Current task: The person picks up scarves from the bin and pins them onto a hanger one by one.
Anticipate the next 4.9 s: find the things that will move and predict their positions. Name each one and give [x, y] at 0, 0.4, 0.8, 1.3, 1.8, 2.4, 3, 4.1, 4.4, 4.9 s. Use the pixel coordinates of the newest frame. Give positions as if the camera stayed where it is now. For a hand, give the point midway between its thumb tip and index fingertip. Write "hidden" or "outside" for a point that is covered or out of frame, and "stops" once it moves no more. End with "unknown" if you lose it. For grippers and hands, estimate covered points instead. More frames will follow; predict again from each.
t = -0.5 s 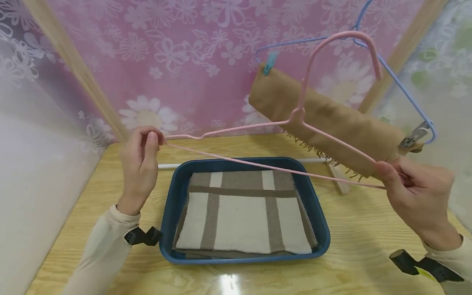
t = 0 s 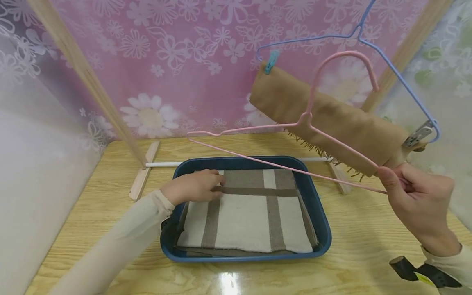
pink wire hanger: [305, 121] [298, 125] [298, 126] [299, 122] [290, 126] [273, 135] [254, 147] [239, 153] [238, 154] [246, 144]
cream and brown plaid scarf: [246, 211] [246, 212] [246, 211] [246, 213] [252, 209] [249, 205] [255, 200] [245, 207] [242, 208] [242, 210]
left hand: [229, 189] [245, 179] [242, 186] [248, 195] [258, 185] [254, 168] [262, 155] [246, 155] [268, 159] [266, 184]
right hand: [390, 182] [387, 184] [384, 184] [378, 180] [370, 178] [356, 186] [347, 193] [334, 194] [327, 194] [335, 186]

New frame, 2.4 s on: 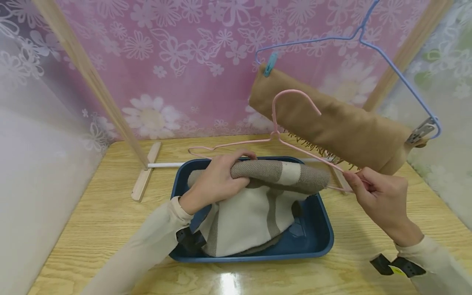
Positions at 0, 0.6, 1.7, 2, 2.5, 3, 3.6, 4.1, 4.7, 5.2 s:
pink wire hanger: [276, 136] [257, 148] [242, 154] [241, 154] [248, 145] [246, 140] [234, 140] [217, 152] [256, 120] [256, 111]
cream and brown plaid scarf: [252, 205] [257, 200] [247, 207] [244, 209] [244, 210] [243, 199] [236, 204] [239, 208] [243, 185] [255, 182]
left hand: [257, 169] [265, 155] [248, 155] [270, 160] [269, 185] [253, 190] [276, 195] unknown
right hand: [358, 186] [349, 193] [336, 194] [330, 194] [337, 187] [336, 181] [325, 181] [315, 188] [345, 169] [342, 166]

